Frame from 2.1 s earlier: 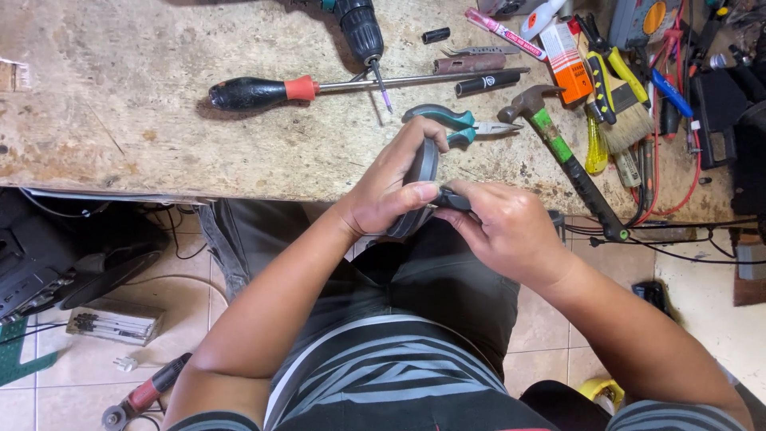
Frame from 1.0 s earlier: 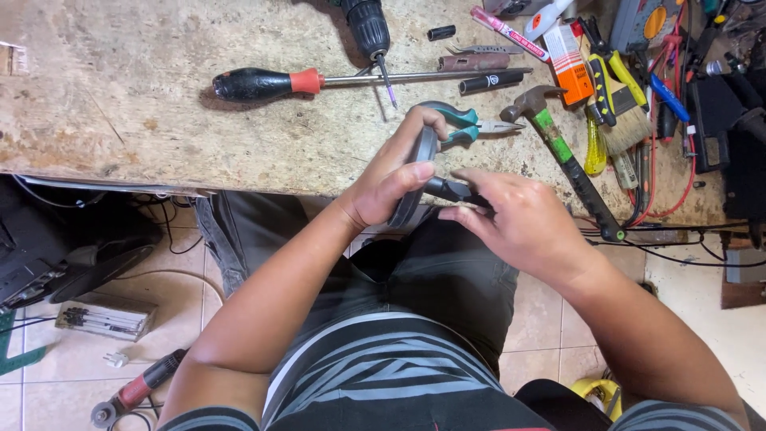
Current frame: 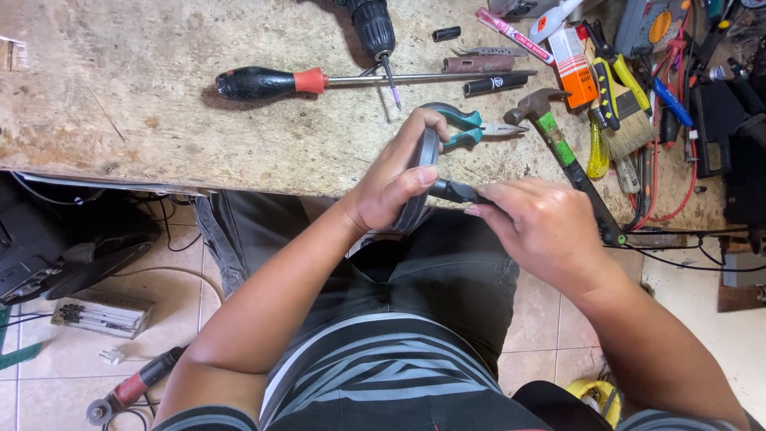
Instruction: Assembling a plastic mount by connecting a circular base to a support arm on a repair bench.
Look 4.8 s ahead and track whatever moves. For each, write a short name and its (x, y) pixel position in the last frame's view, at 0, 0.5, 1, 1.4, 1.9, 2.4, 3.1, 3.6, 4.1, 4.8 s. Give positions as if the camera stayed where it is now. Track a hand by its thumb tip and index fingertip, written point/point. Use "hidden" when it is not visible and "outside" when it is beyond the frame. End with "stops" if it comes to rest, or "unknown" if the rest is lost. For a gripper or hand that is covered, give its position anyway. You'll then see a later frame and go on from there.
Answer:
round black ridged base: (419, 181) (419, 183) (418, 180) (424, 181) (431, 188) (430, 190) (409, 178) (414, 175) (411, 173) (366, 171)
black support arm with clip: (462, 193) (461, 196) (471, 197) (460, 198) (466, 211) (468, 212) (521, 224) (492, 240) (498, 255) (478, 249)
left hand: (438, 176)/(448, 134) (437, 176)/(448, 133) (432, 173)/(445, 135) (440, 177)/(452, 135) (454, 196)/(462, 147) (453, 202)/(464, 153) (422, 167)/(438, 132) (422, 164)/(437, 128) (419, 160)/(434, 127) (353, 154)/(346, 90)
right hand: (478, 207)/(479, 194) (458, 209)/(463, 179) (483, 214)/(487, 180) (443, 208)/(446, 175) (448, 215)/(452, 188) (449, 222)/(454, 194) (503, 232)/(511, 212) (477, 251)/(476, 228) (485, 264)/(473, 250) (481, 244)/(465, 233)

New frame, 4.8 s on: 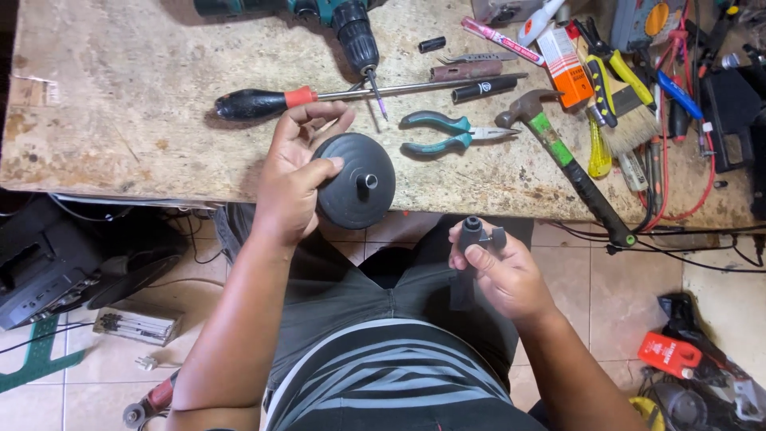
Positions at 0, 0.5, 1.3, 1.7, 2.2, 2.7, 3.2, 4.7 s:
black support arm with clip: (468, 254) (448, 245) (429, 235) (427, 252) (426, 253) (423, 256) (353, 230) (240, 136)
black tube with white logo: (483, 89) (483, 89) (483, 89) (483, 89) (483, 89) (483, 89) (482, 91) (491, 122)
left hand: (339, 165)/(329, 106) (325, 150)/(330, 144) (422, 249)/(436, 236) (413, 261)/(419, 250) (414, 263)/(420, 254) (410, 265)/(420, 259) (341, 256)/(369, 251) (236, 150)/(263, 141)
right hand: (471, 248)/(455, 238) (449, 238)/(439, 221) (421, 252)/(411, 234) (449, 252)/(443, 227) (449, 250)/(441, 232) (448, 265)/(433, 233) (492, 101)/(498, 74) (474, 138)/(487, 123)

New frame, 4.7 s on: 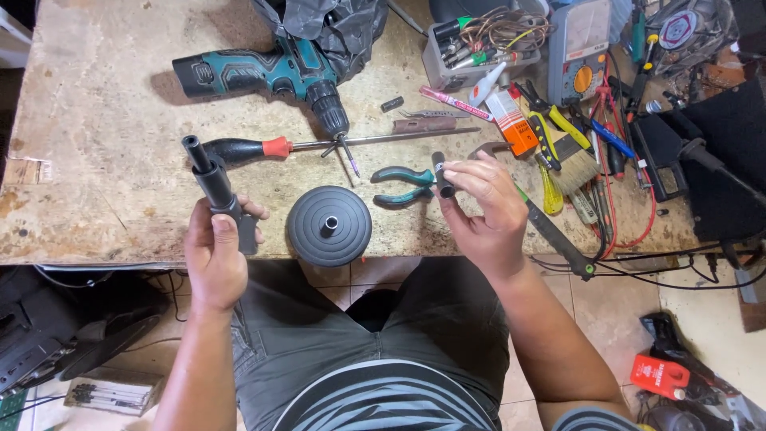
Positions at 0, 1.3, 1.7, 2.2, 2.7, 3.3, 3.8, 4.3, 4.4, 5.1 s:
round black ridged base: (329, 226) (329, 226) (329, 226) (329, 226) (329, 226) (329, 226) (323, 222) (344, 208) (360, 196) (303, 236)
black support arm with clip: (221, 198) (221, 200) (220, 198) (220, 198) (227, 201) (244, 196) stops
black tube with white logo: (442, 175) (445, 208) (442, 206) (451, 197) (396, 136) (405, 148) stops
left hand: (218, 211)/(243, 200) (215, 211)/(238, 200) (213, 211)/(237, 200) (214, 211)/(239, 200) (226, 213)/(248, 204) (238, 213)/(255, 206) (240, 215)/(257, 208) (229, 214)/(251, 205) stops
right hand: (431, 187)/(440, 175) (458, 199)/(455, 162) (454, 199)/(454, 161) (459, 182)/(454, 151) (392, 144)/(388, 129) (348, 223)/(349, 204) (320, 220)/(334, 208) (325, 208)/(342, 201) (335, 206)/(347, 201) (318, 230)/(328, 214)

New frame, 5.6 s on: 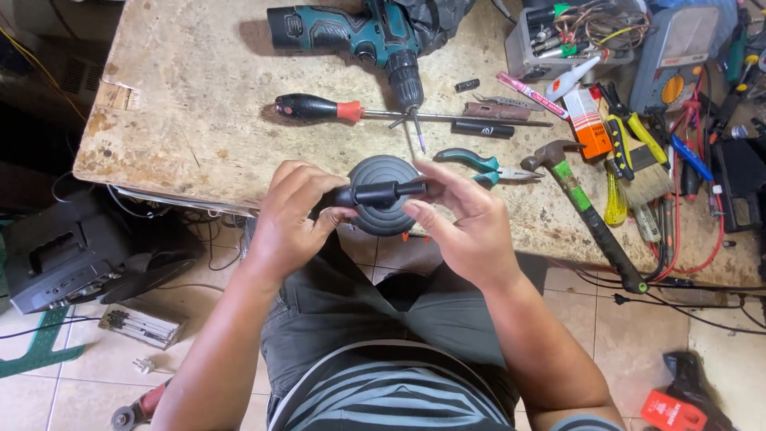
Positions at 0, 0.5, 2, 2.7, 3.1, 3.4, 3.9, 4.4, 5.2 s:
black support arm with clip: (361, 195) (349, 164) (370, 193) (353, 189) (368, 137) (412, 141) (413, 155) (430, 151) (419, 163)
left hand: (356, 211)/(349, 183) (333, 183)/(294, 146) (335, 164)/(368, 166) (353, 188)/(343, 157) (397, 174)/(382, 121) (403, 181)/(410, 127) (389, 182)/(409, 143) (395, 173)/(415, 141) (401, 190)/(394, 156)
right hand: (407, 209)/(415, 165) (422, 176)/(425, 158) (362, 214)/(380, 177) (378, 216)/(388, 184) (381, 197)/(391, 172) (387, 192)/(391, 178) (392, 190)/(408, 190) (403, 186)/(414, 188) (411, 189)/(407, 183)

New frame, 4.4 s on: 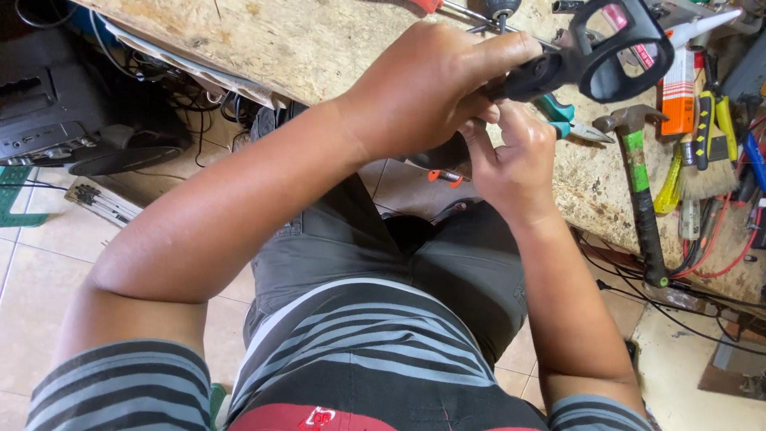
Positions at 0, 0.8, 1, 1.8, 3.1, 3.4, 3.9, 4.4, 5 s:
round black ridged base: (440, 148) (440, 148) (440, 148) (456, 129) (497, 153) (483, 164) (494, 201) (518, 200) (512, 238)
black support arm with clip: (529, 78) (508, 91) (498, 90) (570, 73) (537, 33) stops
left hand: (475, 97)/(527, 56) (480, 119)/(492, 70) (435, 173)/(434, 71) (481, 171)/(444, 52) (512, 232)/(598, 104) (499, 245)/(578, 112) (517, 272)/(598, 157) (547, 267)/(582, 131) (536, 254)/(514, 128)
right hand: (468, 117)/(482, 123) (476, 124)/(471, 116) (451, 119)/(455, 93) (496, 107)/(514, 77) (463, 162)/(451, 139) (468, 180)/(466, 178) (481, 216)/(489, 215) (521, 131)/(487, 184) (580, 223)/(542, 236)

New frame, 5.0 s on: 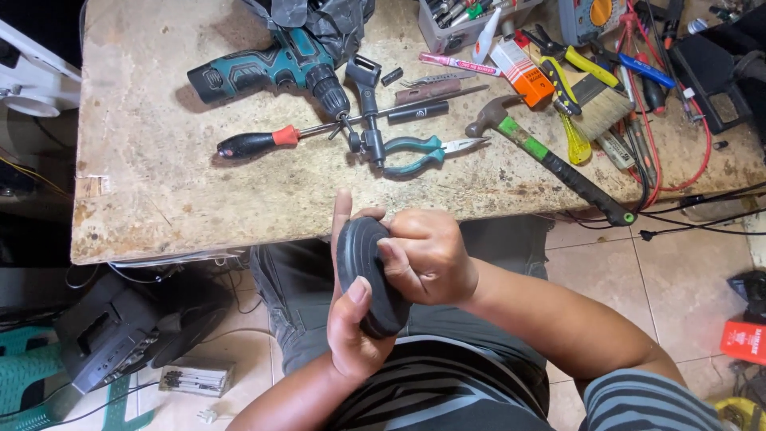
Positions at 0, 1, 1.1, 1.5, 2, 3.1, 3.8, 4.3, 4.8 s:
round black ridged base: (371, 277) (455, 365) (450, 358) (389, 283) (324, 230) (316, 208) (315, 208) (317, 204) (348, 194)
black support arm with clip: (369, 113) (369, 113) (369, 113) (369, 113) (369, 113) (369, 113) (369, 113) (369, 113) (454, 125)
left hand: (360, 288)/(347, 199) (474, 411)/(495, 345) (474, 401)/(483, 328) (410, 318)/(384, 226) (279, 215)/(308, 173) (264, 194)/(316, 148) (265, 194)/(312, 150) (266, 188)/(311, 149) (316, 161)/(335, 142)
right hand: (387, 248)/(401, 262) (471, 357)/(467, 358) (459, 353)/(456, 355) (422, 295)/(417, 276) (443, 160)/(453, 148) (443, 122)/(447, 105) (426, 109)/(431, 93) (370, 139)/(394, 90) (441, 132)/(423, 134)

